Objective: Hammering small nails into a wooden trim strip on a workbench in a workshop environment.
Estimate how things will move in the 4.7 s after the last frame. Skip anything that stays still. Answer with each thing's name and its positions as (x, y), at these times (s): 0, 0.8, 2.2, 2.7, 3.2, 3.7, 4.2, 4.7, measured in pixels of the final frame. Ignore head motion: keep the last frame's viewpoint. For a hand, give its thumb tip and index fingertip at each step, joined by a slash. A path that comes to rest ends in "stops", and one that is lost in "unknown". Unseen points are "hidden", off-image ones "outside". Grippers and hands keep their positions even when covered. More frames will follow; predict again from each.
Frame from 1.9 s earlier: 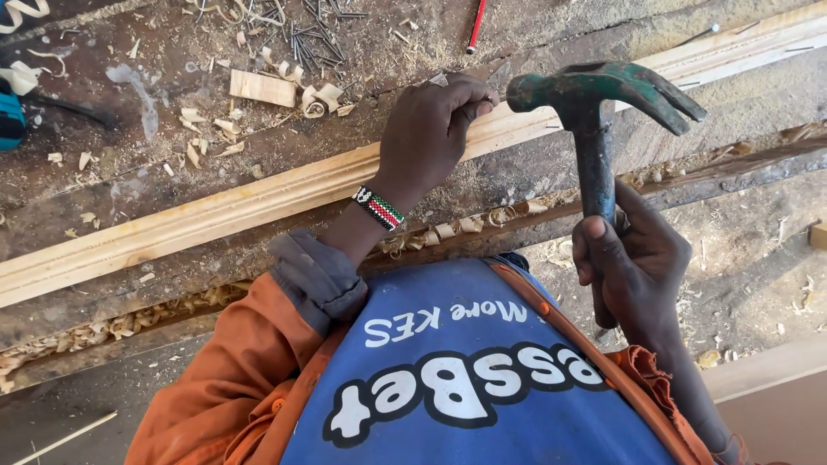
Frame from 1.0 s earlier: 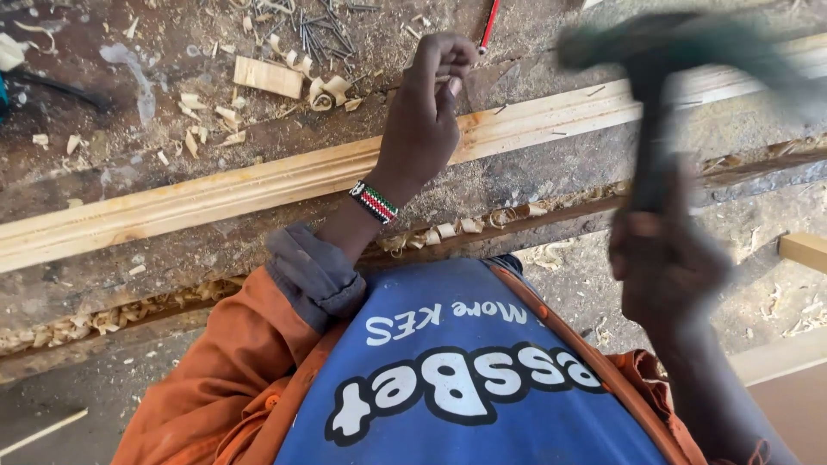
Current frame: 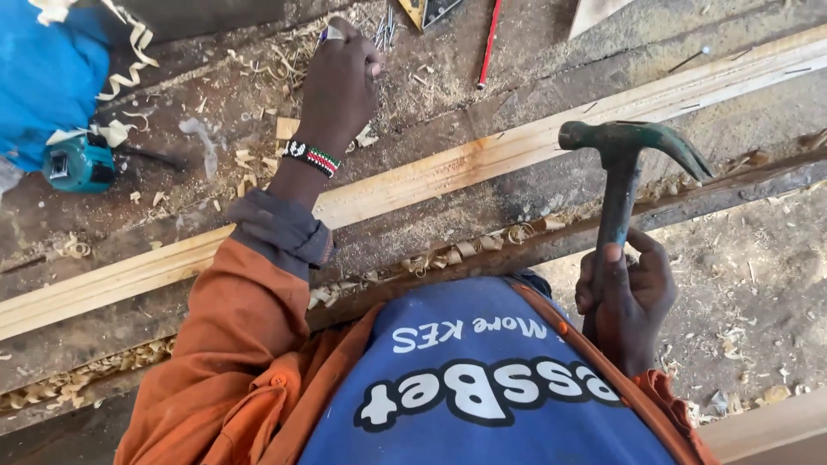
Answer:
green claw hammer: (618, 200) (601, 198) (503, 185) (498, 167) (502, 188) (526, 223) (528, 224) (591, 216)
left hand: (375, 72)/(376, 67) (380, 96)/(393, 83) (412, 165)/(412, 168) (390, 171)/(406, 146) (352, 145)/(343, 119) (364, 127)/(367, 133) (374, 110)/(382, 91) (393, 190)/(386, 170)
right hand: (613, 244)/(613, 233) (605, 242)/(602, 231) (526, 243)/(531, 194) (530, 233)/(532, 178) (521, 241)/(525, 197) (543, 271)/(549, 251) (544, 271)/(550, 251) (581, 270)/(588, 242)

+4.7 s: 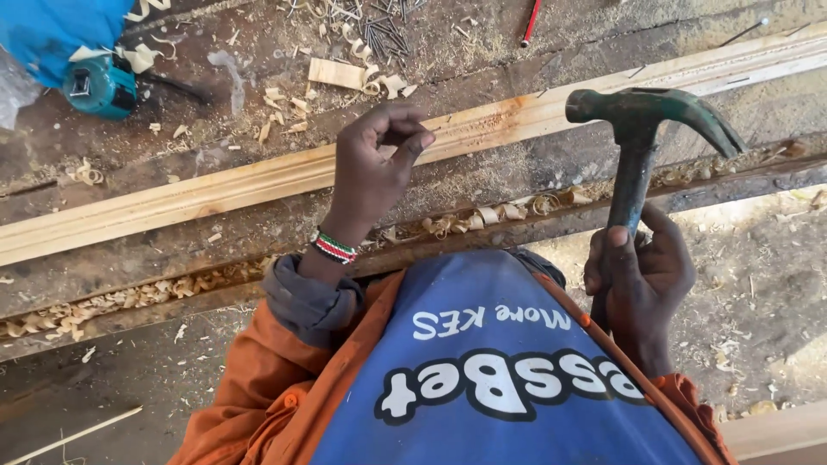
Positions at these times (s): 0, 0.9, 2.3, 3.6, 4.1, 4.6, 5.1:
green claw hammer: (632, 178) (556, 209) (501, 190) (520, 164) (520, 163) (524, 165) (526, 123)
small nail: (433, 130) (440, 150) hidden hidden hidden hidden (421, 158)
left hand: (430, 136)/(425, 113) (428, 152)/(439, 143) (377, 161)/(396, 128) (405, 52)/(408, 44) (400, 3)/outside (329, 114)/(332, 111) (328, 133)/(326, 121)
right hand: (617, 231)/(623, 208) (557, 260)/(564, 237) (521, 243)/(527, 207) (510, 202)/(524, 201) (508, 202)/(521, 199) (508, 198)/(530, 192) (503, 198)/(512, 170)

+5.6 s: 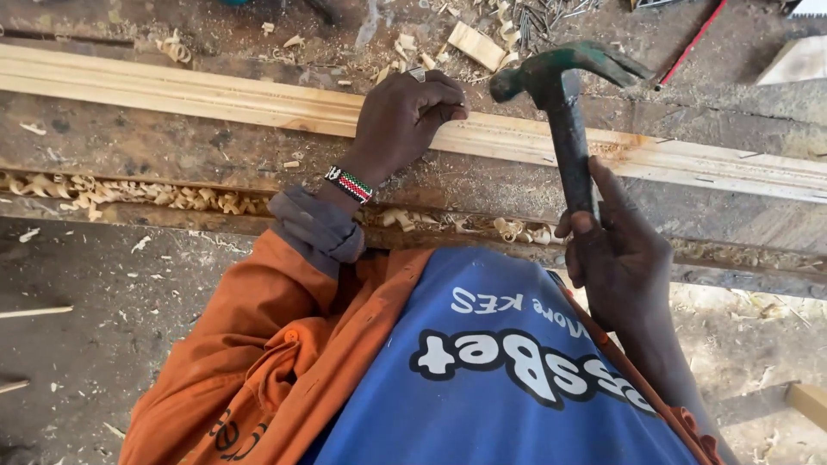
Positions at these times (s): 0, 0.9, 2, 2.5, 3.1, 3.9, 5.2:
green claw hammer: (570, 145) (565, 120) (710, 175) (686, 182) (687, 183) (685, 182) (623, 275)
left hand: (462, 111)/(458, 100) (436, 102)/(457, 77) (436, 77)/(443, 54) (519, 58)/(520, 44) (532, 22)/(538, 18) outside (331, 206)/(339, 204)
right hand: (579, 218)/(600, 162) (582, 199)/(600, 143) (653, 206)/(644, 230) (640, 213)/(633, 230) (643, 213)/(637, 222) (643, 210)/(634, 221) (652, 255)/(640, 239)

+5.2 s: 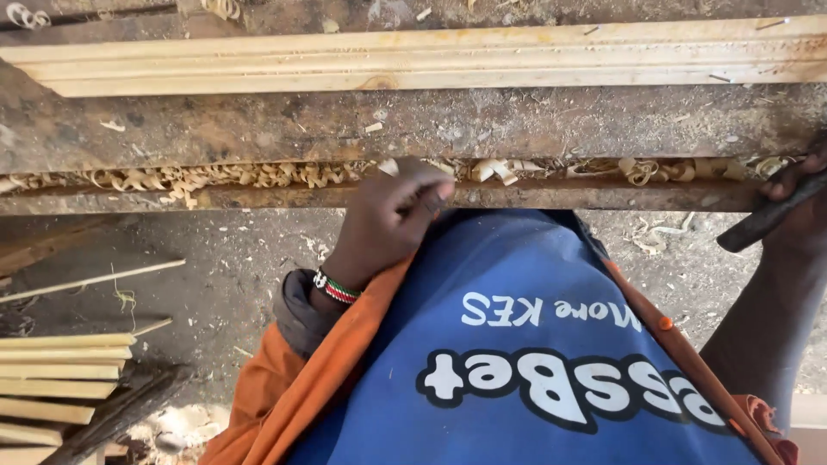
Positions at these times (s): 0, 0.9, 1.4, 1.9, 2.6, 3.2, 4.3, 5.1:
green claw hammer: (782, 209) (757, 235) (752, 224) (746, 213) outside outside (635, 192) (541, 160)
left hand: (445, 189)/(449, 183) (436, 240)/(425, 249) (467, 243)/(463, 238) (463, 254)/(461, 251) outside outside (479, 65)/(492, 58) (489, 65)/(498, 62)
right hand: outside/(813, 160) (781, 189)/(776, 210) unknown

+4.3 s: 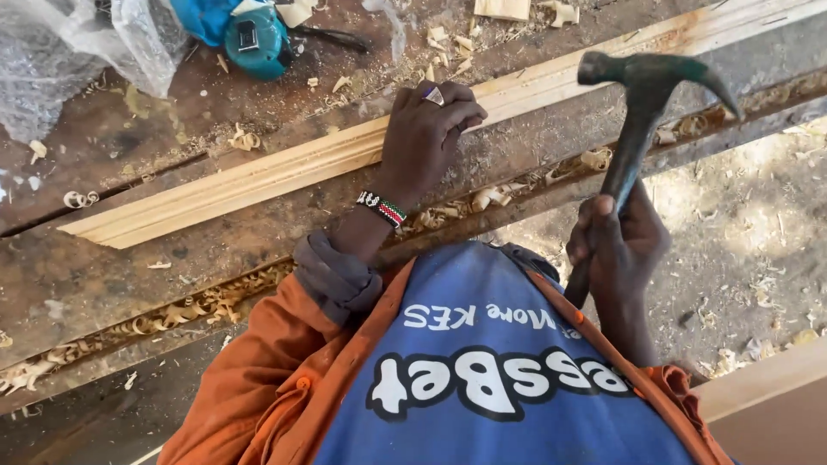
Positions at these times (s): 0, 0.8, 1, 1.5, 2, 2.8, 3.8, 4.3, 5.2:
green claw hammer: (631, 152) (545, 166) (569, 159) (570, 156) (600, 113) (600, 118) (565, 100) (485, 127) (546, 122)
left hand: (468, 120)/(478, 111) (476, 117)/(482, 113) (439, 111)/(475, 97) (443, 98)/(449, 78) (489, 1)/(494, 3) outside (394, 111)/(399, 109) (398, 123)/(402, 111) (362, 94)/(365, 75)
right hand: (603, 197)/(591, 202) (551, 228)/(568, 187) (570, 227)/(591, 187) (561, 209)/(584, 171) (572, 153)/(588, 136) (574, 155)/(587, 137) (548, 169)/(544, 122) (508, 191)/(513, 133) (539, 171)/(561, 147)

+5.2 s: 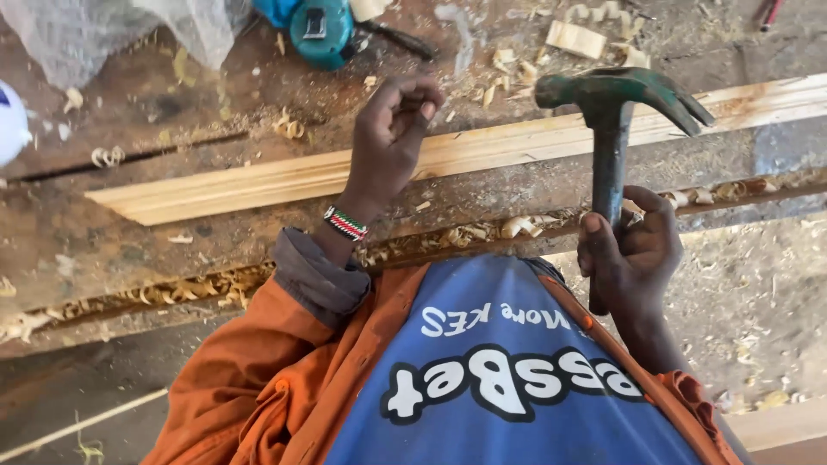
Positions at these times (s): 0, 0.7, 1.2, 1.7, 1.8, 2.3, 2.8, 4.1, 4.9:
green claw hammer: (609, 168) (661, 163) (651, 166) (663, 165) (661, 163) (662, 158) (550, 187) (544, 190) (564, 191)
small nail: hidden hidden hidden hidden (503, 2) (387, 177) (396, 177) hidden hidden
left hand: (431, 107)/(439, 88) outside unknown
right hand: (592, 215)/(617, 194) (619, 184)/(625, 193) (612, 191)/(621, 189) (617, 188)/(623, 200) (617, 187)/(623, 200) (617, 181)/(623, 203) (543, 249)/(581, 196) (530, 232)/(549, 206) (547, 228)/(560, 212)

